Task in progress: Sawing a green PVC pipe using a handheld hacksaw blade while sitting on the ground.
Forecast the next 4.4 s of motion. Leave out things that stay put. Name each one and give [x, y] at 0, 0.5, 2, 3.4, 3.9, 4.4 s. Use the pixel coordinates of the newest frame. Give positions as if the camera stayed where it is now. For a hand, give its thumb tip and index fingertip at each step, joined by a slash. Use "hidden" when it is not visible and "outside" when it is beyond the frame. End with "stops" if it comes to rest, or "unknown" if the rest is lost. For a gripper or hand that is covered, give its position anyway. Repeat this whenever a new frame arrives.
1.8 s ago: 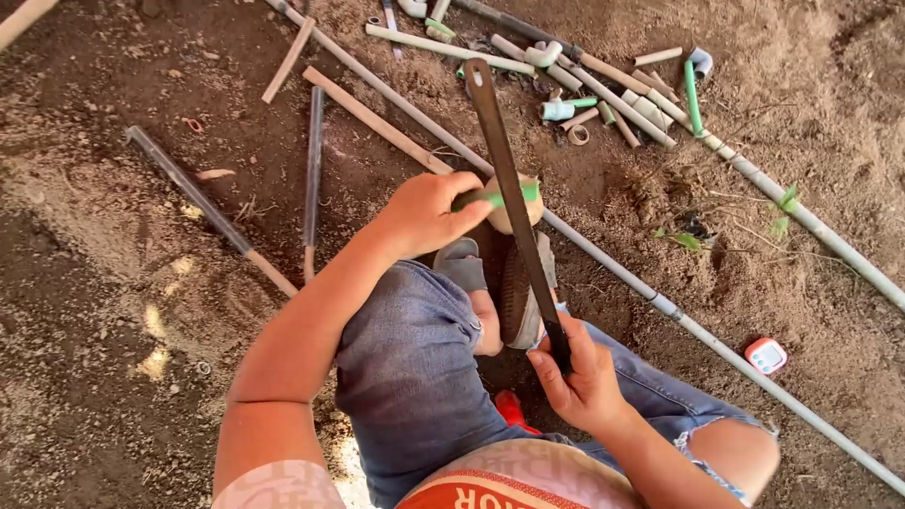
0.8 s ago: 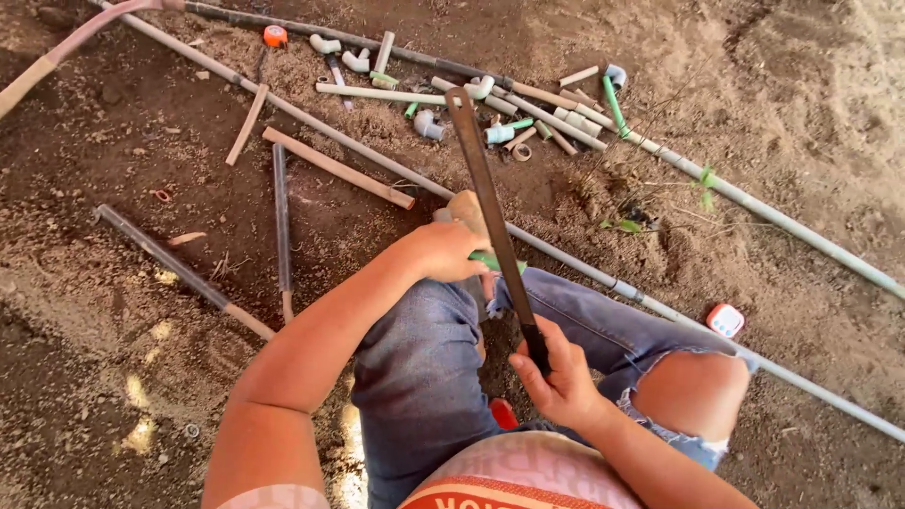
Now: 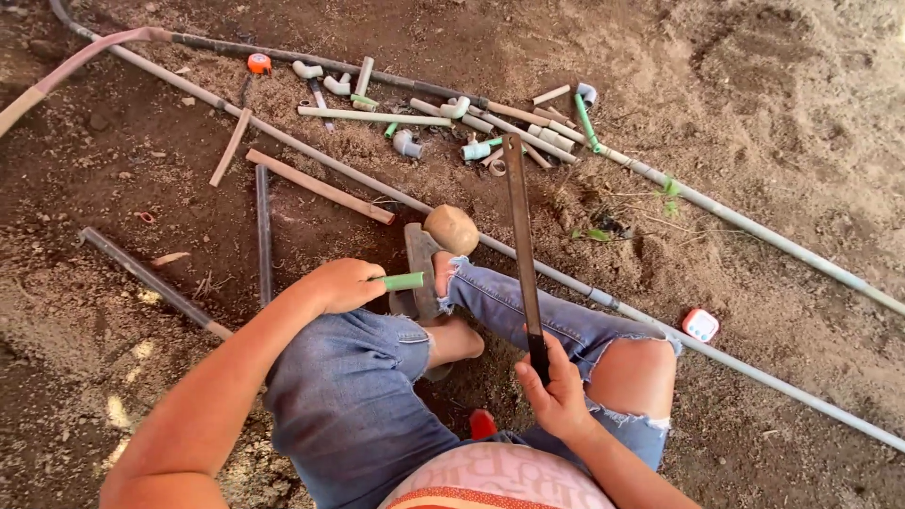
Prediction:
short green PVC pipe: [396, 283] [416, 298] [406, 196] [391, 221] [374, 226] [355, 228]
dark hacksaw blade: [526, 259] [466, 233] [511, 211] [412, 268] [396, 269] [391, 296]
left hand: [377, 288]/[373, 296] [395, 300]/[391, 313] [402, 212]/[416, 210] [353, 206]/[363, 233] [339, 228]/[348, 243] [312, 231]/[309, 246]
right hand: [519, 368]/[528, 329] [489, 336]/[490, 296] [517, 324]/[508, 294] [458, 350]/[436, 358] [445, 353]/[424, 358] [449, 380]/[433, 398]

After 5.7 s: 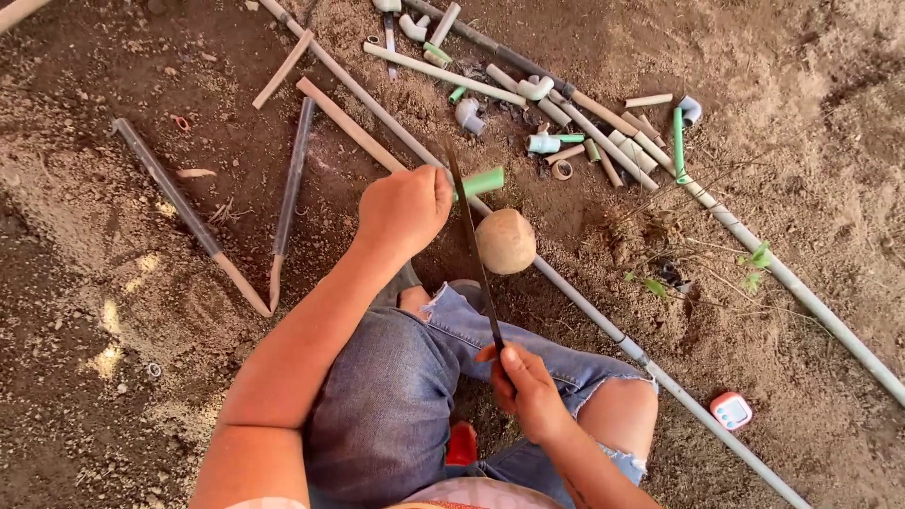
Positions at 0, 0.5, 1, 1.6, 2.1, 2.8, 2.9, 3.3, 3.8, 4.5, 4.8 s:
short green PVC pipe: [472, 185] [469, 179] [469, 186] [447, 162] [441, 167] [440, 174] [440, 174] [440, 181] [456, 185] [452, 187] [456, 194]
dark hacksaw blade: [478, 257] [480, 260] [477, 256] [496, 233] [457, 246] [472, 252] [470, 249] [466, 249] [471, 234] [470, 235] [465, 222]
left hand: [437, 173]/[426, 193] [440, 172]/[426, 197] [435, 180]/[428, 198] [433, 191]/[427, 169] [419, 199]/[406, 182] [409, 194]/[407, 186] [409, 192]/[406, 187] [413, 194]/[406, 191] [430, 198]/[420, 205] [429, 208]/[419, 205] [432, 210]/[428, 211]
right hand: [509, 349]/[481, 358] [513, 348]/[484, 358] [512, 343]/[483, 353] [508, 352]/[500, 333] [501, 346]/[490, 318] [503, 360]/[502, 311] [504, 359]/[501, 311] [509, 361]/[503, 314] [503, 345]/[502, 295] [508, 337]/[501, 284] [509, 326]/[504, 273]

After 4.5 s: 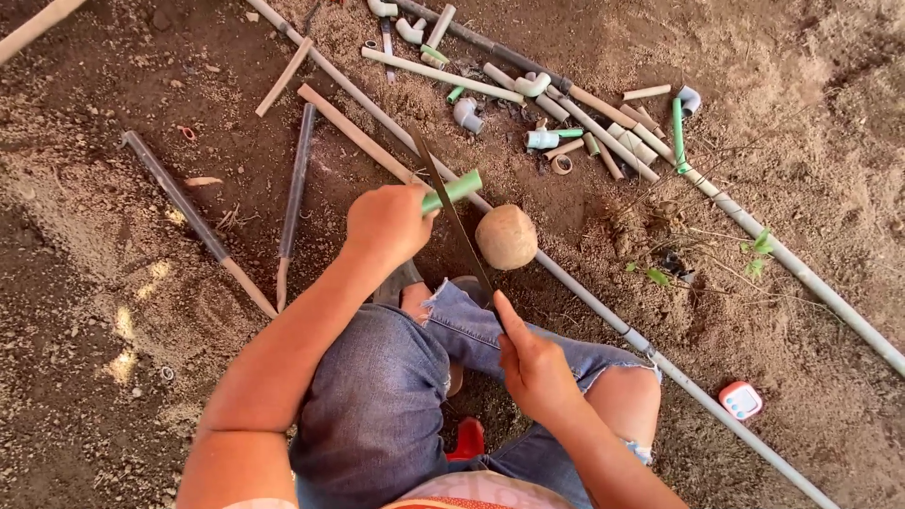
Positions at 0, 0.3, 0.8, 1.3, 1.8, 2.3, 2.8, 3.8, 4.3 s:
short green PVC pipe: [447, 194] [451, 201] [444, 195] [472, 217] [472, 223] [461, 210] [458, 200] [484, 201] [482, 207]
dark hacksaw blade: [465, 240] [460, 227] [468, 243] [471, 215] [466, 213] [461, 217] [465, 228] [487, 223] [488, 224]
left hand: [424, 215]/[416, 212] [428, 217]/[424, 218] [422, 211]/[411, 210] [446, 234]/[440, 228] [449, 242]/[440, 232] [436, 225]/[431, 224] [437, 221]/[428, 213] [463, 212]/[455, 221] [464, 221]/[456, 222]
right hand: [506, 341]/[497, 289] [507, 330]/[500, 277] [514, 354]/[507, 304] [506, 324]/[504, 270] [508, 315]/[501, 264] [503, 322]/[497, 270] [500, 324]/[494, 275] [507, 335]/[526, 276] [523, 317]/[503, 302]

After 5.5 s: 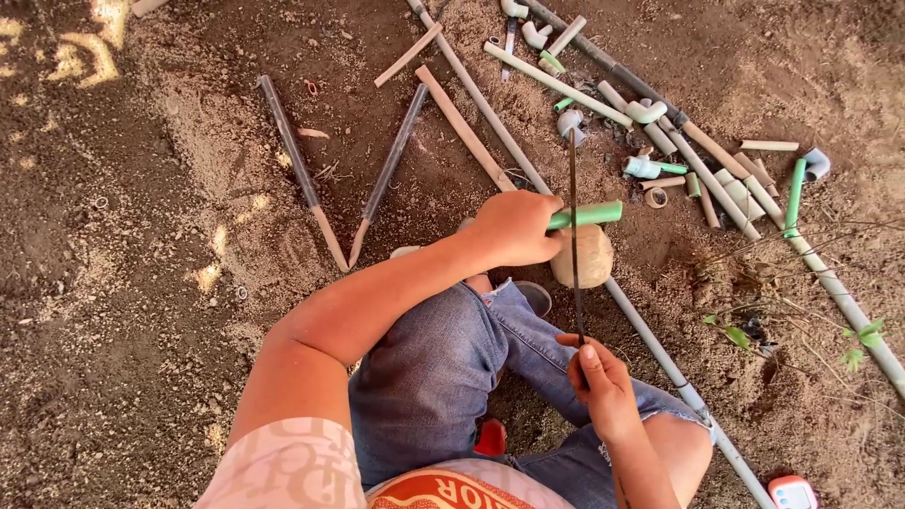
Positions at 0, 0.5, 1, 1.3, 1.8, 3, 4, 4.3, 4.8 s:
short green PVC pipe: [578, 216] [578, 232] [578, 223] [572, 221] [564, 213] [552, 227] [550, 201] [554, 175] [553, 197]
dark hacksaw blade: [575, 254] [574, 258] [570, 267] [568, 277] [558, 275] [552, 270] [554, 283] [565, 266] [554, 288]
left hand: [553, 236]/[548, 224] [557, 243]/[544, 234] [555, 234]/[541, 230] [552, 228]/[539, 226] [545, 225]/[525, 223] [533, 240]/[516, 234] [547, 227]/[525, 221] [531, 193]/[537, 210] [529, 205]/[525, 230]
right hand: [587, 347]/[560, 338] [584, 344]/[558, 337] [577, 357]/[547, 348] [578, 364]/[551, 352] [572, 356]/[542, 345] [579, 367]/[553, 354] [574, 365]/[543, 354] [575, 376]/[549, 362] [579, 387]/[554, 374]

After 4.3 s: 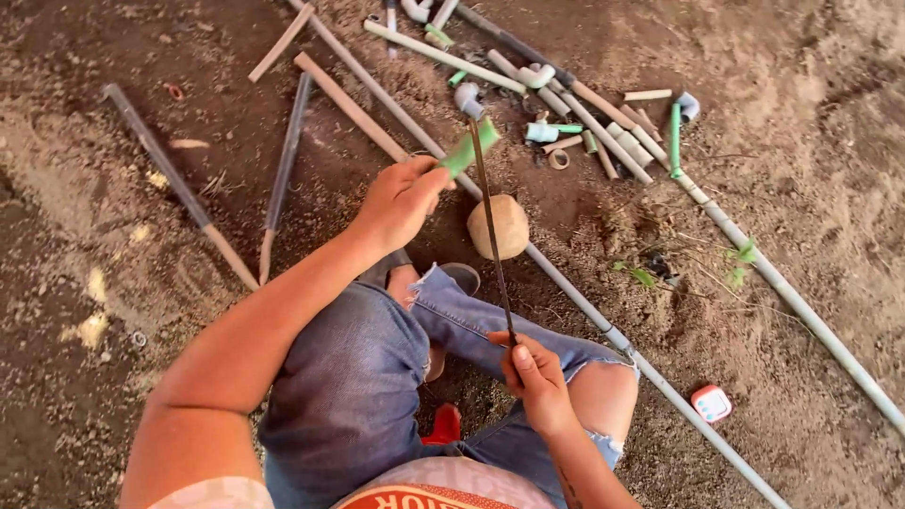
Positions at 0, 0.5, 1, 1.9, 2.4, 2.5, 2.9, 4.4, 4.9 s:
short green PVC pipe: [462, 153] [466, 175] [458, 192] [468, 231] [468, 217] [459, 203] [462, 210] [459, 217] [441, 188]
dark hacksaw blade: [493, 240] [487, 264] [475, 263] [465, 234] [470, 229] [470, 241] [490, 242] [467, 233] [475, 232]
left hand: [442, 175]/[452, 191] [443, 187]/[445, 213] [443, 215]/[431, 206] [444, 246]/[437, 235] [454, 240]/[438, 230] [446, 234]/[430, 226] [447, 234]/[435, 225] [440, 240]/[423, 237] [433, 215]/[418, 215]
right hand: [519, 348]/[493, 338] [525, 356]/[501, 348] [523, 350]/[494, 351] [502, 327]/[473, 339] [507, 318]/[478, 329] [504, 325]/[479, 338] [514, 335]/[511, 312] [507, 345]/[501, 298] [513, 339]/[511, 289]

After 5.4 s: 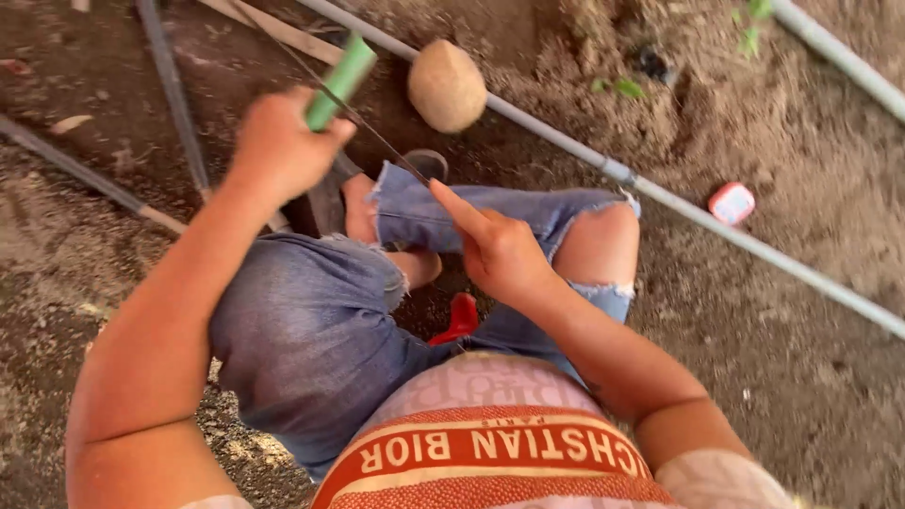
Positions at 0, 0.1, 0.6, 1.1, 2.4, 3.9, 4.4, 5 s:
short green PVC pipe: [337, 85] [353, 89] [402, 128] [377, 113] [398, 131] [424, 149] [448, 148] [439, 161]
dark hacksaw blade: [365, 124] [363, 117] [368, 103] [381, 133] [375, 121] [423, 139] [452, 128] [432, 130]
left hand: [337, 130]/[328, 122] [344, 137]/[334, 132] [383, 162]/[376, 154] [373, 151]/[362, 144] [380, 161]/[373, 157] [406, 185]/[399, 160] [427, 173]/[413, 157] [415, 182]/[410, 166]
right hand: [473, 240]/[436, 188] [467, 229]/[438, 183] [457, 212]/[422, 164] [466, 231]/[438, 187] [452, 221]/[425, 174] [468, 248]/[465, 188] [477, 255]/[491, 190] [464, 265]/[474, 199]

